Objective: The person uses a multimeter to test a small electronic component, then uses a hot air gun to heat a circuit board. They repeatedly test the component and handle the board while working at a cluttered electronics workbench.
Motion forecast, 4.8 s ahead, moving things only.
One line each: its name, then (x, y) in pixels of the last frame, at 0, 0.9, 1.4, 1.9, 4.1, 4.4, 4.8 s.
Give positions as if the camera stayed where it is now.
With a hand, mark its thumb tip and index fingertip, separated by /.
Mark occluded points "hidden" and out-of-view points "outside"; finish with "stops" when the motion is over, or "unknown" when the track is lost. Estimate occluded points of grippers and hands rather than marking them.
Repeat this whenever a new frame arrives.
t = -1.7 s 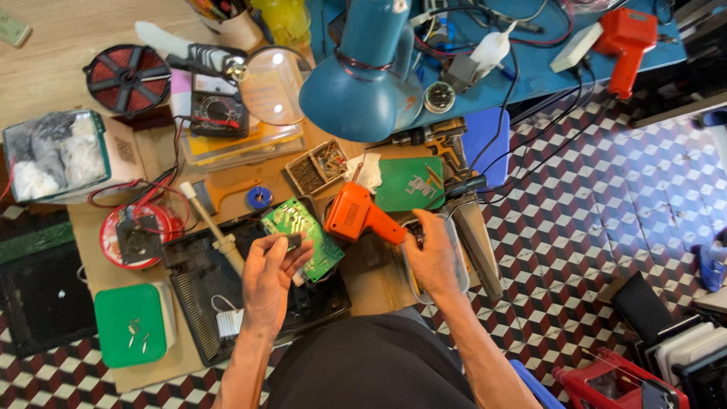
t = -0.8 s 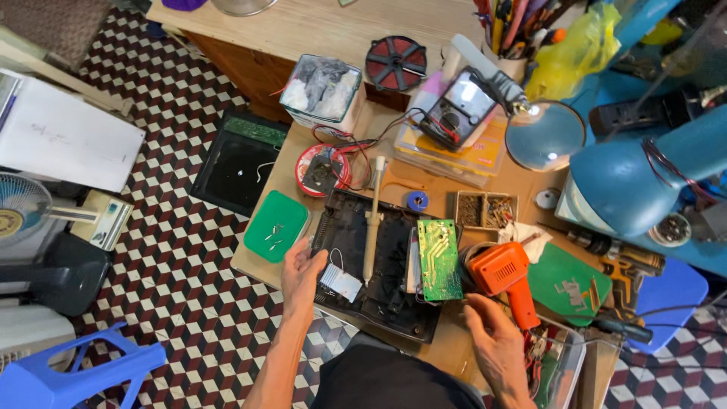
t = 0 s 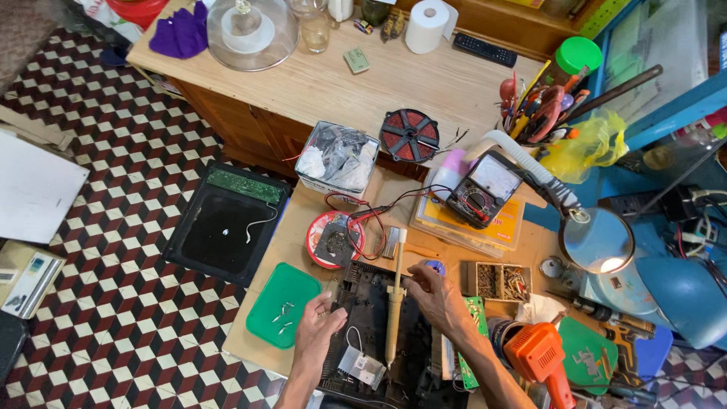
small black electronic component: hidden (557, 351) outside outside hidden hidden outside
left hand: (340, 310)/(327, 296) (567, 371)/(551, 337) outside outside unknown
right hand: (407, 280)/(412, 270) outside unknown

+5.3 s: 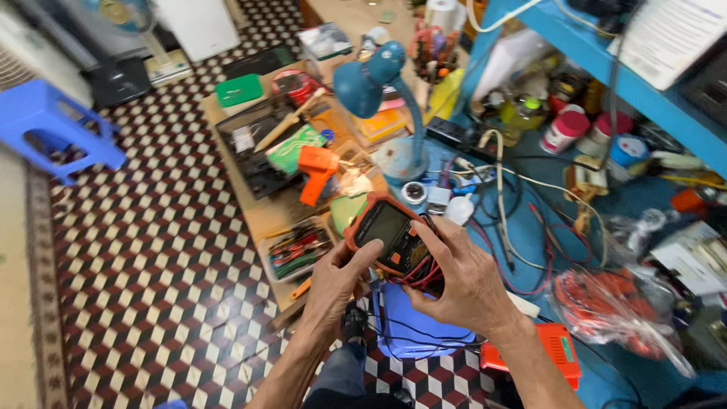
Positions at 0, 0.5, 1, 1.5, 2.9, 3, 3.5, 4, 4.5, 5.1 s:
orange digital multimeter: (394, 240) (257, 258) (88, 259) (34, 143) outside outside outside (228, 1) (228, 11) (226, 10)
pair of red and black test probes: hidden hidden hidden (165, 178) (208, 7) outside (209, 20) (210, 26) (225, 19) (225, 20)
left hand: (373, 247)/(375, 257) (206, 279)/(235, 278) (28, 267)/(62, 273) outside/(16, 157) outside outside outside outside/(224, 1) outside/(229, 4) outside/(230, 6)
right hand: (404, 289)/(417, 221) (306, 265)/(283, 250) (165, 264)/(174, 264) (163, 131)/(162, 132) (186, 2)/(196, 0) outside (206, 2)/(212, 10) (215, 3)/(223, 9) (212, 16)/(216, 13) (211, 15)/(218, 11)

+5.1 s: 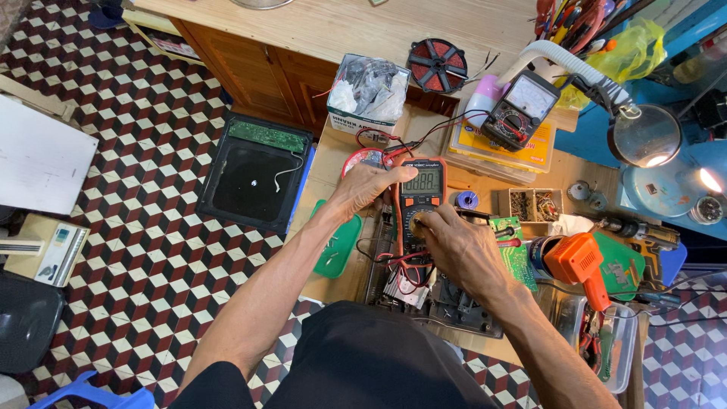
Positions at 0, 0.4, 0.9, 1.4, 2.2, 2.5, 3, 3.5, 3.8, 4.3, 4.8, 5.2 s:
orange digital multimeter: (420, 208) (417, 198) (403, 190) (363, 186) (368, 179) stops
pair of red and black test probes: (504, 237) (505, 238) (489, 227) (502, 239) (524, 260) (480, 237) (481, 274) (514, 265) (477, 270) (470, 268) (464, 269) (462, 269)
left hand: (409, 172)/(400, 195) (395, 172)/(396, 193) (377, 169)/(379, 190) (349, 156)/(344, 177) (372, 152)/(356, 158) (465, 241)/(457, 272) (483, 287)/(473, 289) (448, 237)/(466, 225) (446, 236)/(455, 230) (442, 239)/(455, 241) (446, 251)/(452, 236) (448, 254)/(455, 232)
right hand: (424, 234)/(425, 220) (422, 220)/(436, 218) (410, 204)/(426, 209) (472, 296)/(482, 306) (434, 301)/(455, 300) (398, 302)/(436, 300) (472, 279)/(473, 265) (511, 272)/(496, 260) (477, 276)/(465, 268) (467, 270)/(459, 256) (460, 267)/(450, 254) (455, 271)/(446, 264)

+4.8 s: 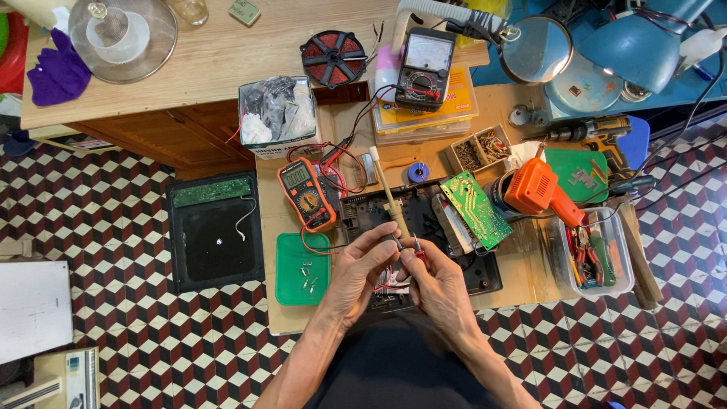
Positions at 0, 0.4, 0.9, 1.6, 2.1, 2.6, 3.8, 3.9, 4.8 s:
pair of red and black test probes: (413, 253) (413, 254) (419, 252) (417, 252) (409, 247) (405, 256) (399, 258) stops
right hand: (408, 255)/(398, 245) (407, 259)/(399, 254) (414, 255)/(404, 253) (414, 254)/(402, 249) (420, 251)/(406, 233) (414, 255)/(401, 242) (407, 254)/(395, 242) stops

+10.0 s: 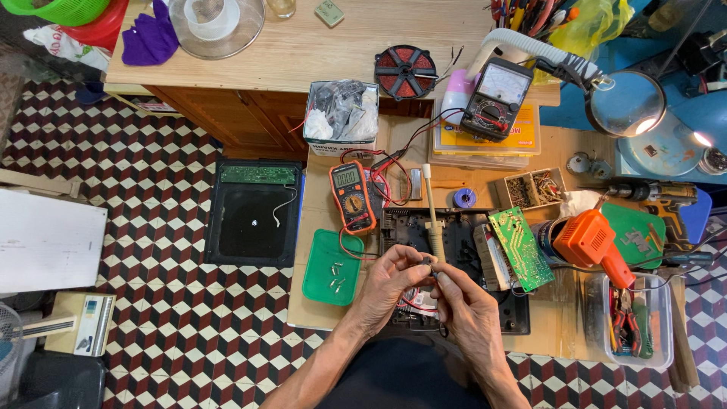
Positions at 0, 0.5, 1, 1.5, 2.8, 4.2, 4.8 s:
pair of red and black test probes: (437, 283) (442, 281) (458, 291) (460, 292) (463, 293) (448, 290) (448, 292)
left hand: (422, 268)/(421, 261) (422, 269)/(421, 260) (424, 267)/(422, 259) (422, 266)/(421, 257) (429, 265)/(427, 259) (436, 275)/(428, 270) (436, 276)/(427, 271)
right hand: (445, 281)/(433, 266) (444, 280)/(440, 270) (440, 289)/(444, 274) (441, 291)/(440, 278) (447, 293)/(441, 280) (458, 288)/(447, 275) (460, 289)/(447, 274)

